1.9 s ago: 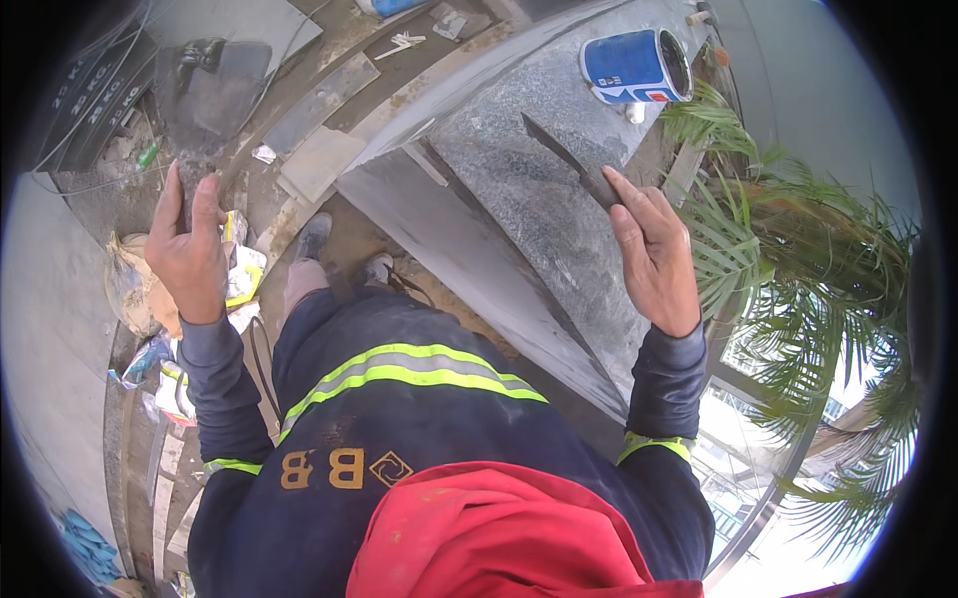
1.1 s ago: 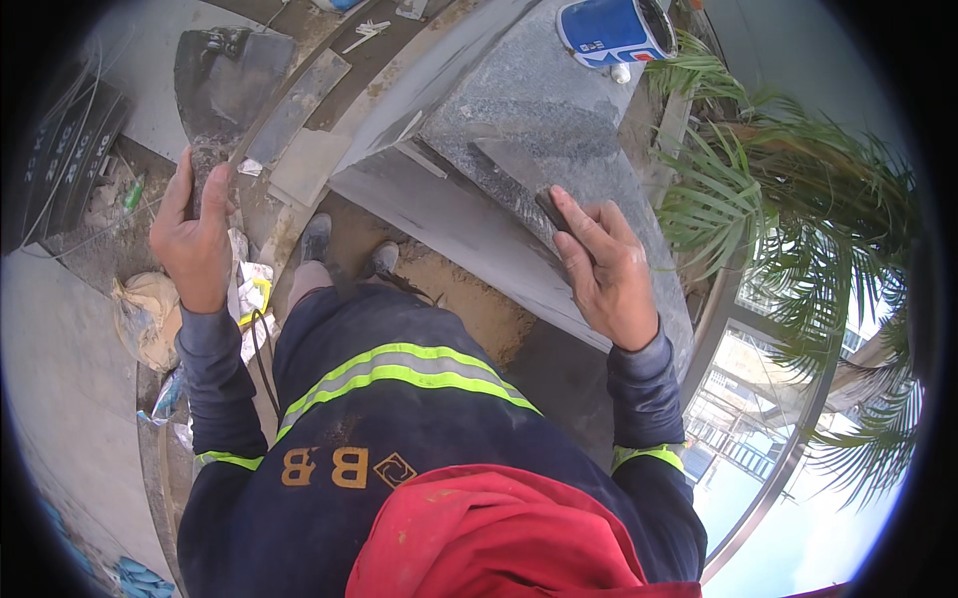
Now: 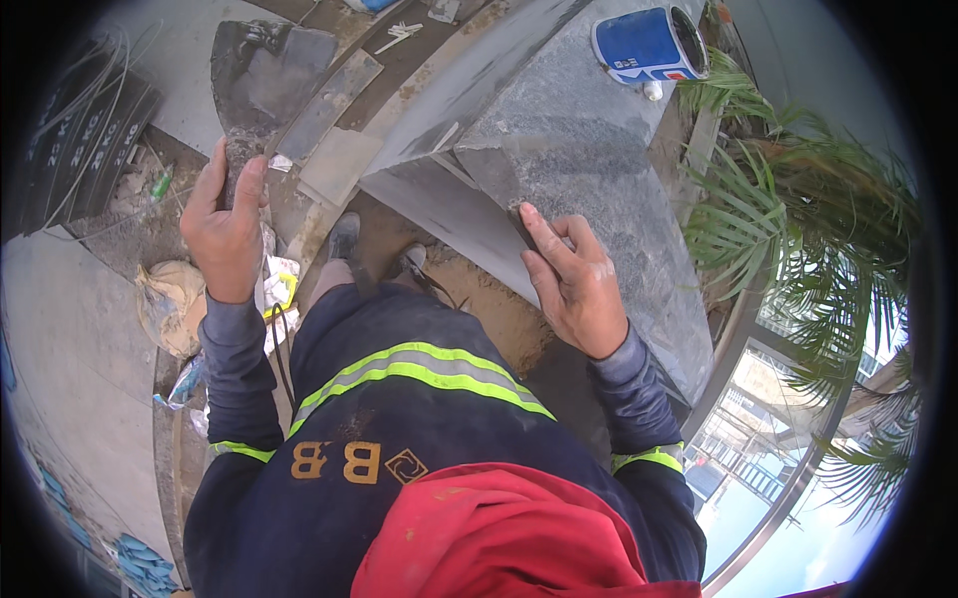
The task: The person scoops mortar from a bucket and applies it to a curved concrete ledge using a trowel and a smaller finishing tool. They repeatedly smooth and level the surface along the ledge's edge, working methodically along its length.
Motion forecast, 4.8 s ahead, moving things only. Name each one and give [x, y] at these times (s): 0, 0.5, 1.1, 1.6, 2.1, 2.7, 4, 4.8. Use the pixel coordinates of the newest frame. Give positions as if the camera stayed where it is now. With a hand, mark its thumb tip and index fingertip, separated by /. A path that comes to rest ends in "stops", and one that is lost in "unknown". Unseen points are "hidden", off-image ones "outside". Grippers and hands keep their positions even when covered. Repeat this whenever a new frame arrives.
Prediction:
wide-bladed putty knife: [254, 117] [243, 121] [250, 126] [249, 128] [256, 128] [210, 126] hidden hidden
narrow putty knife: [509, 202] [553, 203] [574, 187] [511, 180] [690, 229] [646, 258] hidden outside
left hand: [256, 163]/[230, 141] [245, 166]/[219, 144] [251, 173]/[226, 154] [254, 173]/[226, 151] [256, 173]/[233, 150] [221, 170]/[193, 144] unknown
right hand: [534, 259]/[528, 209] [584, 253]/[581, 204] [608, 192]/[586, 197] [557, 184]/[533, 187] [711, 260]/[686, 231] [665, 308]/[648, 255] unknown

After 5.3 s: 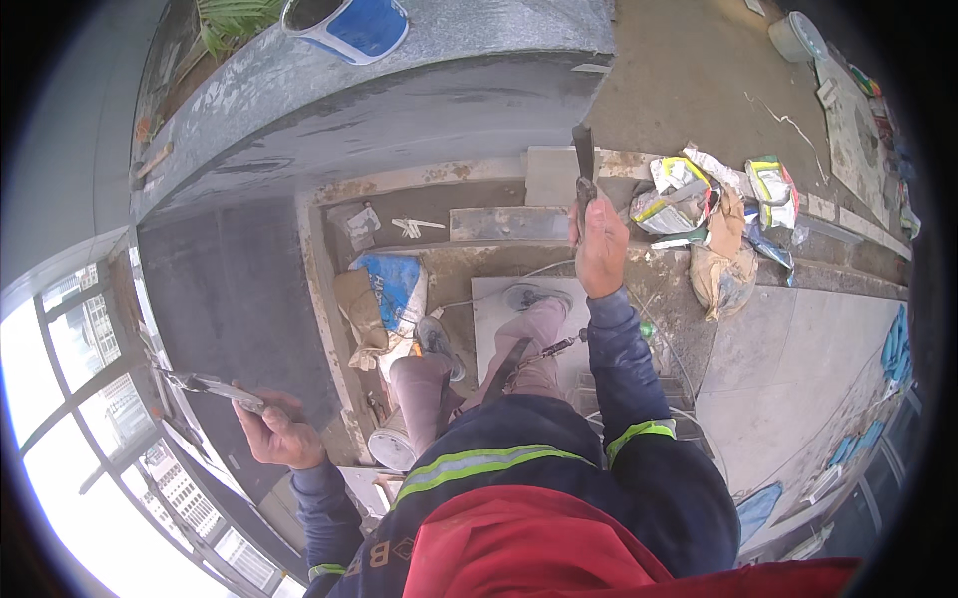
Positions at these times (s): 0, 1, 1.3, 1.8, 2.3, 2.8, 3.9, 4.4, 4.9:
wide-bladed putty knife: [222, 390] [202, 243] [230, 221] [259, 206] [254, 203] [256, 202] [262, 210] stops
narrow putty knife: [585, 182] [616, 100] [596, 98] [532, 96] [570, 67] [595, 97] [577, 94] [554, 95] [545, 93]
left hand: [260, 408]/[232, 382] [209, 262]/[201, 240] [232, 240]/[225, 213] [260, 225]/[251, 196] [255, 223]/[246, 195] [259, 221]/[247, 194] [263, 230]/[257, 203] [261, 233]/[254, 208] [262, 235]/[255, 211]
right hand: [605, 199]/[576, 193] [607, 117]/[598, 111] [589, 118]/[568, 113] [544, 121]/[509, 94] [584, 89]/[549, 63] [581, 117]/[594, 102] [553, 108]/[583, 99] [528, 111]/[557, 100] [522, 106]/[555, 95]

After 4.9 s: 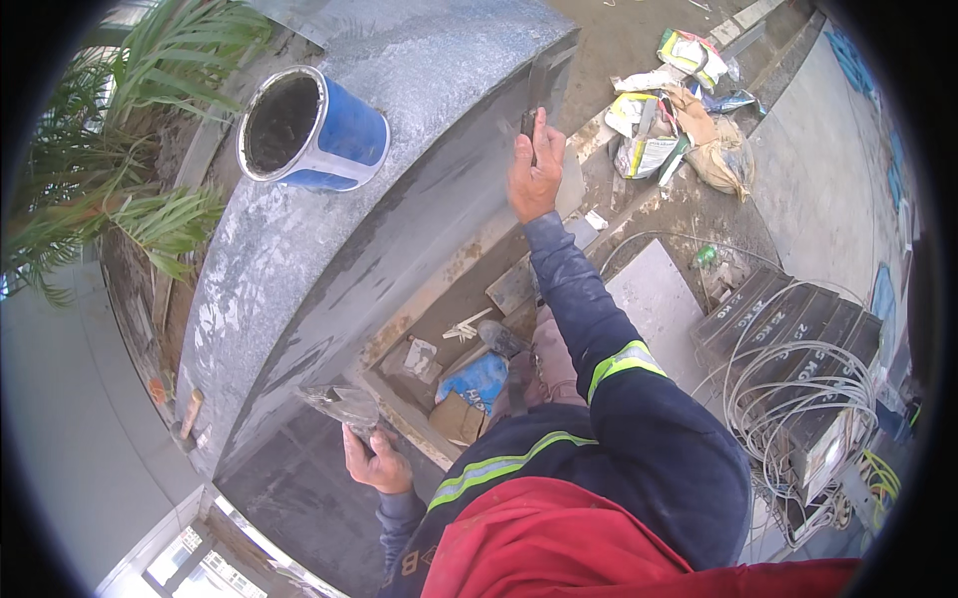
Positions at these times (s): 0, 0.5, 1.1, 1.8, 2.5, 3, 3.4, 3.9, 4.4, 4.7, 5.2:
wide-bladed putty knife: [358, 413] [361, 408] [362, 408] [358, 398] [383, 392] [380, 396] [384, 391] [380, 384] [382, 384] [364, 383] [442, 333]
narrow putty knife: [530, 114] [513, 134] [515, 138] [477, 164] [604, 49] [587, 57] [605, 25] [611, 41] [651, 71] [622, 67] [517, 177]
left hand: [372, 431]/[343, 412] [377, 427]/[348, 410] [376, 424]/[346, 408] [378, 416]/[351, 402] [396, 413]/[372, 391] [392, 413]/[365, 395] [396, 409]/[369, 389] [393, 401]/[363, 382] [395, 403]/[365, 382] [383, 404]/[352, 383] [445, 387]/[422, 342]
right hand: [520, 140]/[539, 110] [507, 161]/[525, 129] [503, 167]/[520, 132] [472, 195]/[479, 160] [641, 82]/[616, 34] [607, 87]/[601, 51] [621, 54]/[618, 15] [622, 70]/[624, 35] [666, 85]/[643, 69] [639, 87]/[631, 69] [550, 222]/[534, 170]

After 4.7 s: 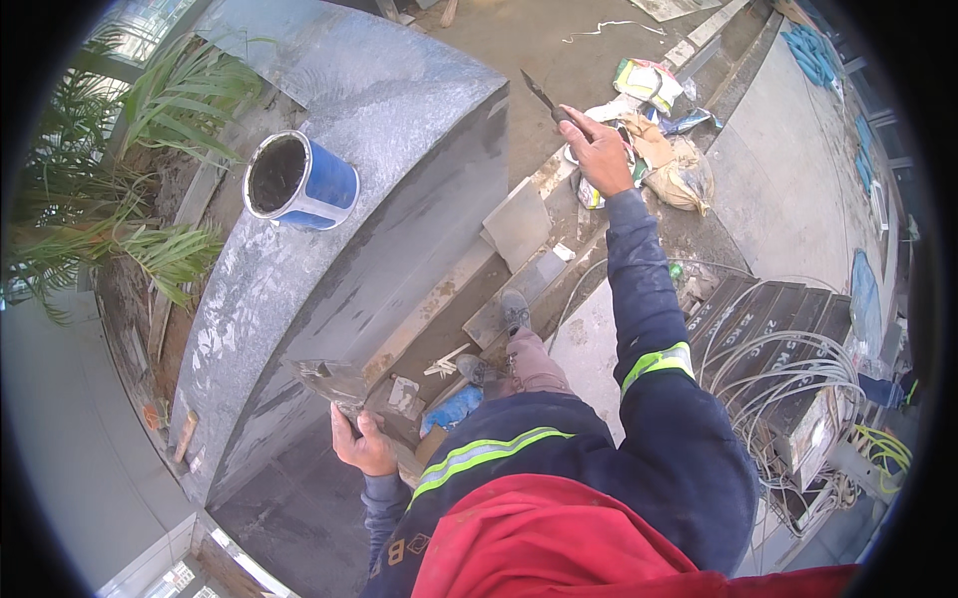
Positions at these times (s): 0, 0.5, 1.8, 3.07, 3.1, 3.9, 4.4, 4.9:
wide-bladed putty knife: [344, 393] [406, 342] [334, 469] [296, 481] [296, 478] [300, 469] [317, 471] [324, 451]
narrow putty knife: [552, 108] [455, 211] [378, 458] [309, 468] [316, 465] [500, 149] [470, 166] [459, 183]
left hand: [361, 410]/[334, 395] [410, 386]/[391, 352] [344, 499]/[360, 471] [315, 502]/[285, 494] [318, 501]/[288, 494] [314, 489]/[292, 480] [332, 493]/[313, 486] [340, 477]/[323, 469]
right hand: [566, 123]/[562, 108] [480, 242]/[470, 204] [374, 439]/[374, 468] [352, 468]/[309, 476] [358, 466]/[317, 472] [510, 174]/[512, 151] [471, 192]/[479, 164] [459, 209]/[466, 179]

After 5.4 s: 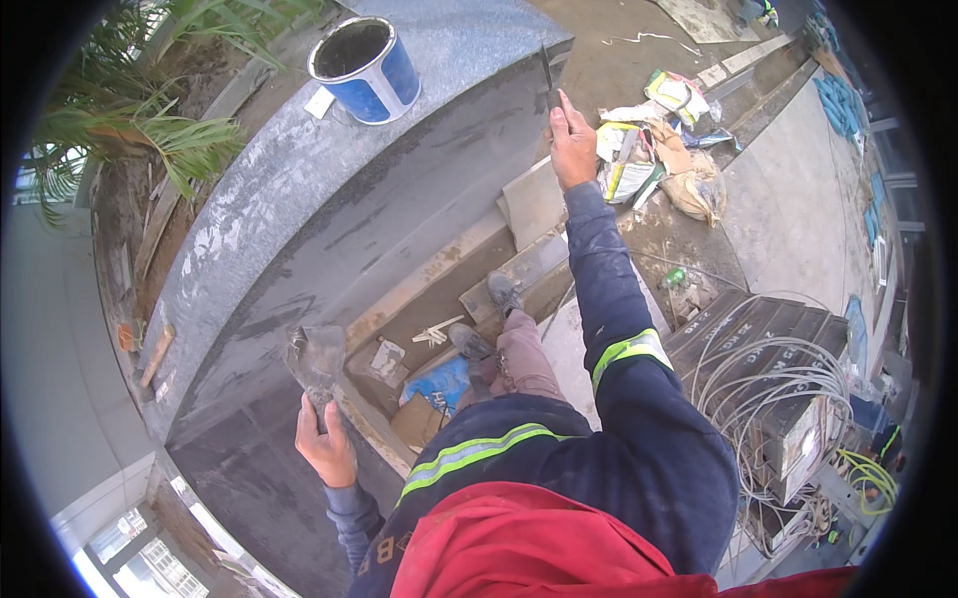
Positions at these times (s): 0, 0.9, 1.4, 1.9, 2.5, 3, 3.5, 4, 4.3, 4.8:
wide-bladed putty knife: [317, 375] [341, 326] [336, 349] [356, 312] [362, 305] [365, 303] [376, 311] [358, 332] [347, 340] [367, 357]
narrow putty knife: [551, 94] [557, 101] [565, 86] [547, 85] [524, 93] [505, 133] [599, 54] [478, 181] [491, 245] [555, 250]
left hand: [328, 406]/[309, 394] [347, 357]/[322, 340] [346, 379]/[323, 368] [365, 345]/[338, 332] [369, 339]/[346, 326] [372, 338]/[346, 324] [382, 346]/[357, 333] [367, 367]/[344, 353] [358, 374]/[334, 358] [375, 393]/[345, 371]
right hand: [555, 113]/[559, 96] [568, 117]/[562, 104] [569, 99]/[574, 104] [556, 96]/[572, 91] [535, 104]/[552, 94] [517, 144]/[527, 141] [615, 53]/[626, 75] [496, 176]/[525, 191] [515, 257]/[504, 268] [580, 281]/[548, 277]

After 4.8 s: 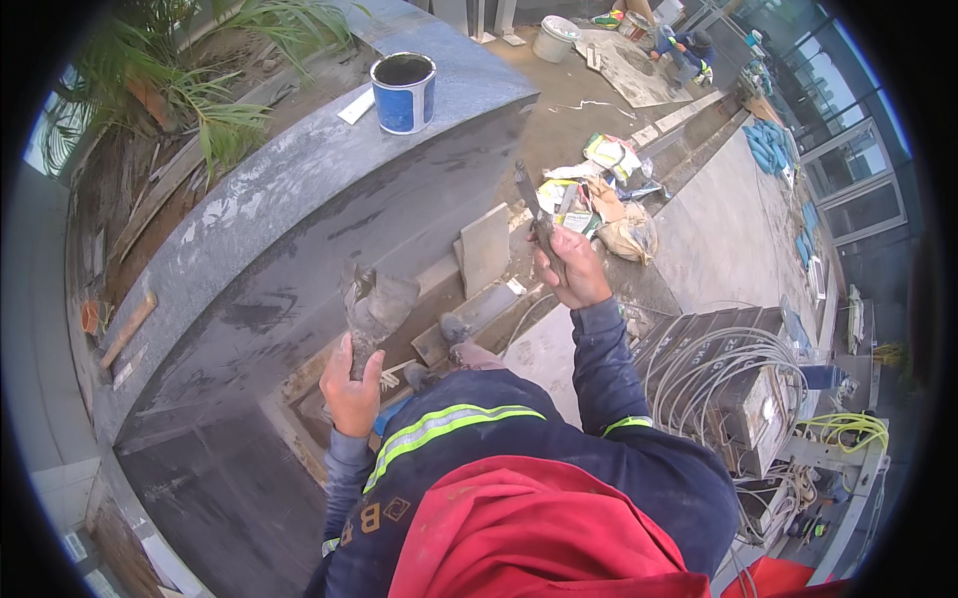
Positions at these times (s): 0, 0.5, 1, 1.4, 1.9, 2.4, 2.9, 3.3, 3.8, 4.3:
wide-bladed putty knife: [371, 321] [417, 266] [574, 223] [656, 306] [590, 347] [658, 523] outside outside outside outside
narrow putty knife: [537, 214] [606, 224] [704, 321] [653, 486] [669, 479] outside outside outside outside outside
left hand: [376, 357]/[348, 336] [414, 298]/[394, 271] [561, 240]/[562, 217] [636, 314]/[636, 298] [574, 355]/[571, 334] [649, 522]/[657, 510] outside/[615, 595] outside outside outside
right hand: [556, 231]/[530, 238] [609, 251]/[591, 258] [696, 338]/[679, 335] [643, 488]/[634, 481] [660, 489]/[645, 482] outside outside outside outside outside

